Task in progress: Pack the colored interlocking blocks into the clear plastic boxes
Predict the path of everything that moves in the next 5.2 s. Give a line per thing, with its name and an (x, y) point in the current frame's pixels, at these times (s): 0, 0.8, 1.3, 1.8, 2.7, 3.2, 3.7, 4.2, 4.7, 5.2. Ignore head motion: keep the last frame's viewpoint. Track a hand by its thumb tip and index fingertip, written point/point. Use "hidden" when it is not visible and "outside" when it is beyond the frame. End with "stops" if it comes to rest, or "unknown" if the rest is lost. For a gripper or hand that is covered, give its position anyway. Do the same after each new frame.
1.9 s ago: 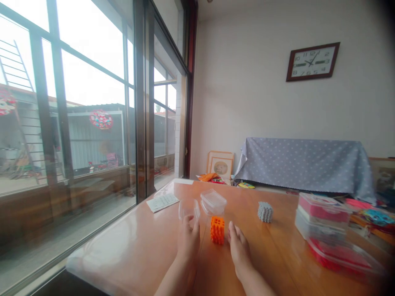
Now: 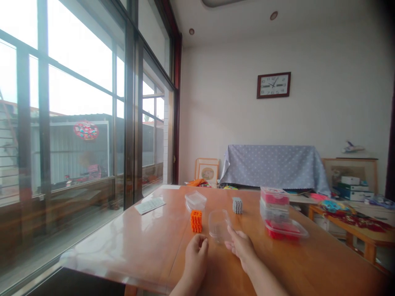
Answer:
orange interlocking block: hidden hidden hidden (209, 202) (211, 199) (226, 211) stops
orange interlocking block: hidden hidden hidden hidden hidden hidden hidden hidden (200, 211) (215, 211)
left hand: (208, 240)/(208, 246) (208, 236)/(207, 239) (206, 227)/(204, 229) (198, 216)/(200, 206) (200, 213)/(203, 205) (218, 225)/(222, 220) (220, 229)/(219, 230) (214, 217)/(218, 218) (196, 218)/(200, 209) (213, 218)/(215, 212)
right hand: (228, 226)/(231, 234) (223, 224)/(226, 227) (225, 217)/(226, 226) (225, 216)/(224, 225) (228, 213)/(226, 224) stops

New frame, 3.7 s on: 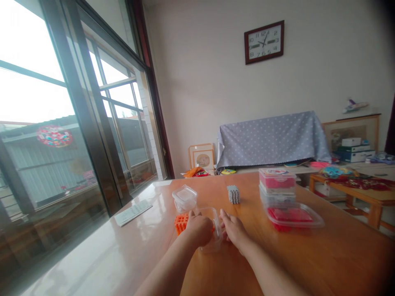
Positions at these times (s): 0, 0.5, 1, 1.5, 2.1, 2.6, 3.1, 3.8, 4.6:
clear rectangular plastic box: (212, 232) (211, 233) (207, 230) (208, 233) (211, 233) (212, 233) (224, 236) (217, 227) (215, 235)
orange interlocking block: (212, 230) (216, 237) stops
orange interlocking block: hidden hidden (181, 219) (200, 217) (212, 225) (212, 232) stops
left hand: (210, 234)/(210, 235) (202, 221)/(207, 221) (179, 227)/(184, 214) (200, 224)/(202, 215) (207, 229)/(214, 230) (205, 223)/(210, 222) (202, 232)/(208, 226) (206, 244)/(209, 239) (209, 245)/(208, 237)
right hand: (222, 209)/(218, 219) (221, 209)/(219, 221) (222, 210)/(219, 220) (222, 210)/(219, 220) (223, 209)/(219, 219) (218, 216)/(218, 221) (229, 220)/(224, 213) (214, 230)/(217, 239) (219, 220)/(216, 217)

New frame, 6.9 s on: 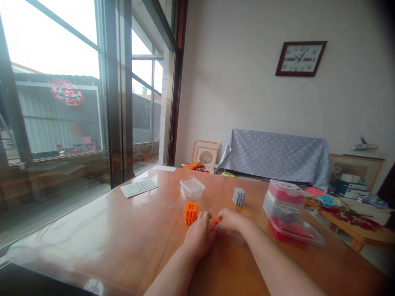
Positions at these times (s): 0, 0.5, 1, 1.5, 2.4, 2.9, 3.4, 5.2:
clear rectangular plastic box: (228, 230) (228, 229) (228, 228) (228, 227) (226, 222) (223, 223) (222, 223) (226, 223)
orange interlocking block: hidden hidden hidden hidden hidden hidden (191, 207) (229, 226)
left hand: (213, 230)/(212, 221) (214, 228)/(212, 220) (211, 228)/(212, 220) (211, 228)/(212, 220) (207, 227)/(210, 221) (199, 211)/(202, 205) (194, 213)/(197, 198) (230, 217)/(232, 221)
right hand: (218, 230)/(223, 229) (218, 228)/(224, 226) (220, 225)/(226, 225) (221, 224)/(227, 225) (243, 204)/(241, 206) (241, 212)/(240, 220) stops

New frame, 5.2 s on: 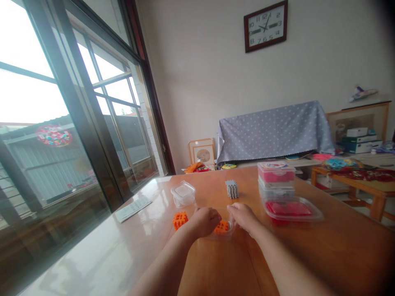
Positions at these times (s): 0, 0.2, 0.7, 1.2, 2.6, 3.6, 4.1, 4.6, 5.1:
orange interlocking block: hidden hidden (179, 218) (178, 243) (182, 253) (219, 222) (226, 223) (222, 225) (222, 225)
left hand: (216, 218)/(220, 222) (197, 210)/(202, 208) (174, 227)/(179, 211) (175, 219)/(178, 210) (179, 265)/(181, 253) (214, 224)/(220, 222) (223, 225)/(226, 231) (183, 215)/(187, 206) (178, 227)/(181, 213)
right hand: (229, 207)/(231, 215) (229, 204)/(232, 215) (227, 204)/(232, 216) (229, 202)/(230, 213) (228, 206)/(232, 218) (229, 199)/(230, 210) stops

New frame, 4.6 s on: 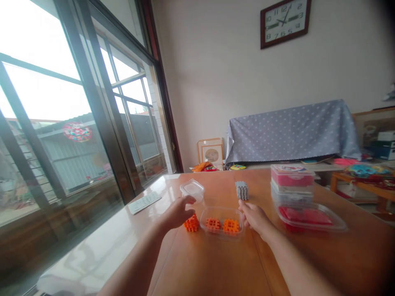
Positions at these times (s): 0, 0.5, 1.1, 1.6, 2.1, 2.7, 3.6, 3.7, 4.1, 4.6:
orange interlocking block: (191, 219) (188, 216) (188, 212) (211, 217) (217, 224) (212, 224) (212, 224) (212, 224) (212, 224) hidden
orange interlocking block: hidden hidden hidden hidden hidden hidden (189, 217) (189, 217) (216, 215) (229, 222)
left hand: (192, 212)/(196, 203) (187, 223)/(191, 210) (188, 220)/(190, 207) (214, 225)/(215, 217) (217, 221)/(216, 231) (217, 219)/(212, 231) (184, 225)/(188, 211) (183, 224)/(187, 210) (215, 223)/(213, 210) (226, 223)/(231, 223)
right hand: (240, 200)/(238, 211) (239, 201)/(239, 212) (240, 201)/(239, 211) (240, 201)/(239, 211) (239, 202)/(239, 212) (239, 203)/(239, 212) (236, 211)/(237, 216) (235, 211)/(237, 216) (236, 205)/(241, 218) (238, 204)/(241, 215)

